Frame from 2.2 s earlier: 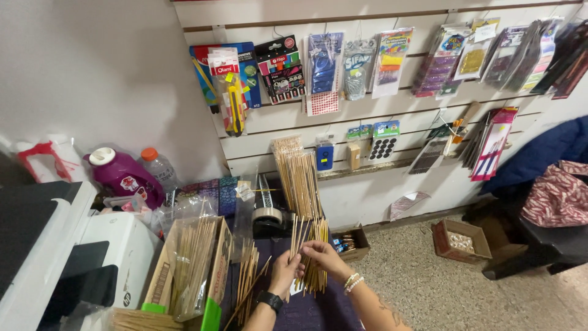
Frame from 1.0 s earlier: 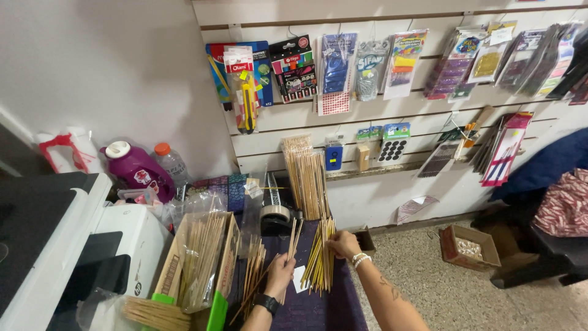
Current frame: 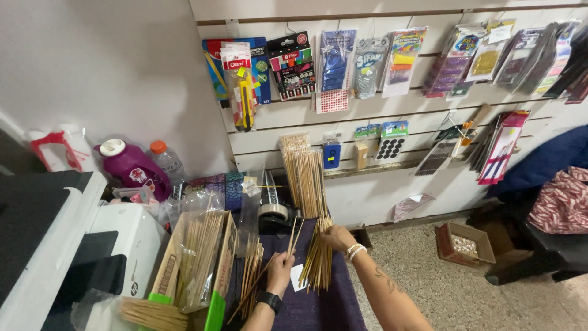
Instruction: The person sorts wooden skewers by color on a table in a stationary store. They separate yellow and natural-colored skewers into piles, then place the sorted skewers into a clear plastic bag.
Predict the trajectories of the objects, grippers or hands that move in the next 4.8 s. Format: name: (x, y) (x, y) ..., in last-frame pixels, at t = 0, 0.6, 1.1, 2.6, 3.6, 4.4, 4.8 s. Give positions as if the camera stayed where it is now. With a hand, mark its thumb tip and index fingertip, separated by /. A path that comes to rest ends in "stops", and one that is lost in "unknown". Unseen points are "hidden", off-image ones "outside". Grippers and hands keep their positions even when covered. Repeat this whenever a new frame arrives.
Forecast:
small bunch of natural wooden skewers: (291, 248) (295, 248) (287, 246) (305, 237) hidden hidden hidden
left hand: (293, 255)/(296, 249) (298, 253)/(302, 250) (287, 255)/(293, 248) (314, 242)/(308, 247) (304, 243)/(304, 246) (194, 227)/(199, 200) (178, 215)/(184, 215)
right hand: (317, 236)/(321, 245) (309, 240)/(312, 242) (316, 225)/(318, 234) (339, 252)/(338, 250) (337, 250)/(335, 250) (333, 243)/(331, 244) (275, 248)/(273, 247)

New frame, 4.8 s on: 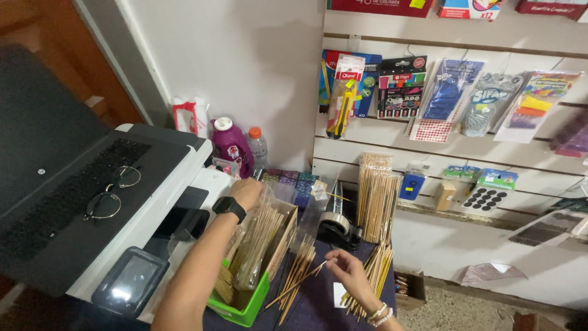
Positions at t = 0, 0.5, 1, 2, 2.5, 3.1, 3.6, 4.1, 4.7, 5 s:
clear bag of natural skewers: (256, 241) (299, 203) (315, 198) (252, 160) (245, 190) (257, 223) (263, 226) (273, 229) (264, 231) (277, 212)
clear bag of yellow skewers: hidden (261, 241) (261, 241) (264, 243) (267, 245) (273, 218) (279, 204) (295, 197) (349, 187) (364, 199)
left hand: (251, 199)/(255, 201) (311, 168)/(308, 172) (295, 163)/(296, 150) (217, 125)/(231, 125) (219, 142)/(228, 144) (237, 188)/(252, 156) (258, 200)/(259, 199) (279, 200)/(281, 196) (256, 188)/(261, 182) (323, 216)/(318, 169)
right hand: (326, 262)/(324, 260) (283, 230)/(309, 192) (319, 215)/(321, 211) (287, 224)/(294, 203) (296, 209)/(296, 202) (276, 177)/(287, 155) (280, 174)/(296, 182) (309, 165)/(299, 174) (381, 126)/(361, 134) (402, 112)/(375, 119)

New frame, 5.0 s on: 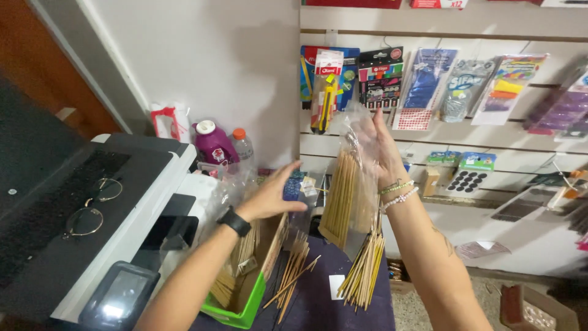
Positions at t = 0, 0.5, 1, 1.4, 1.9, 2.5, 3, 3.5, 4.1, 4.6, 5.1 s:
clear bag of yellow skewers: (346, 191) (364, 200) (362, 201) (357, 202) (354, 212) (329, 191) (333, 183) (327, 182) (319, 193) (312, 198) (266, 211)
bunch of yellow skewers: hidden hidden hidden hidden hidden hidden hidden hidden (329, 173) (331, 159) (365, 108)
left hand: (308, 211)/(299, 164) (353, 211)/(353, 202) (345, 215)/(348, 201) (347, 211)/(346, 202) (341, 220)/(334, 217) (343, 171)/(335, 175) (355, 165)/(345, 157) (329, 166)/(323, 171) (308, 203)/(304, 188) (312, 216)/(305, 211) (264, 210)/(254, 194)
right hand: (378, 99)/(353, 108) (403, 126)/(403, 120) (401, 141)/(401, 131) (388, 146)/(394, 151) (407, 166)/(386, 175) (392, 204)/(386, 190) (365, 212)/(367, 189) (377, 195)/(377, 190) (365, 143)/(363, 150) (371, 123)/(364, 128) (421, 91)/(424, 85)

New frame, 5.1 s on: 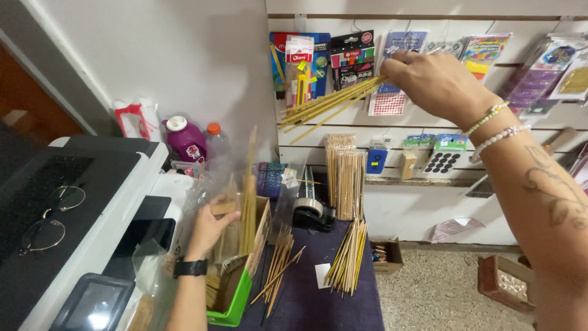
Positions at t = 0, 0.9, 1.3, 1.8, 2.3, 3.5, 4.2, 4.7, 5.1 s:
clear bag of yellow skewers: (243, 213) (251, 229) stops
bunch of yellow skewers: (335, 101) (335, 227) (340, 236) (313, 235) (312, 238) (333, 254) stops
left hand: (239, 212)/(229, 196) (338, 232)/(344, 230) (344, 246)/(348, 241) (318, 242)/(320, 242) (318, 246)/(320, 244) (337, 262)/(337, 266) (343, 267)/(344, 270) (337, 260)/(335, 266) (341, 264)/(341, 266)
right hand: (391, 82)/(393, 75) (354, 191)/(350, 195) (345, 239)/(344, 244) (353, 244)/(358, 254) (348, 248)/(354, 259) (359, 264)/(359, 267) (347, 253)/(349, 259) (350, 244)/(353, 252) (348, 249)/(350, 256)

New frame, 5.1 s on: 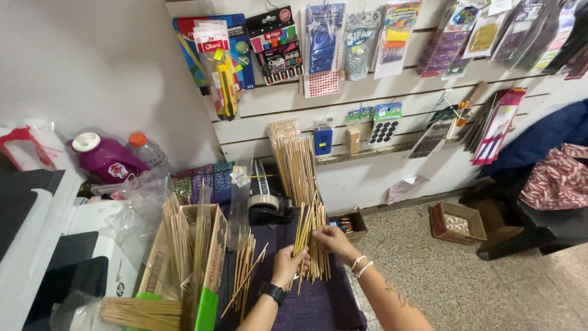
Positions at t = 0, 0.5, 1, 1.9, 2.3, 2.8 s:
bunch of yellow skewers: (301, 243) (294, 239) (301, 242) (301, 241) (293, 239) (288, 236)
left hand: (307, 249)/(308, 251) (302, 246)/(303, 250) (307, 248)/(309, 250) (305, 248)/(308, 251) (297, 246)/(302, 249) (293, 244)/(298, 248)

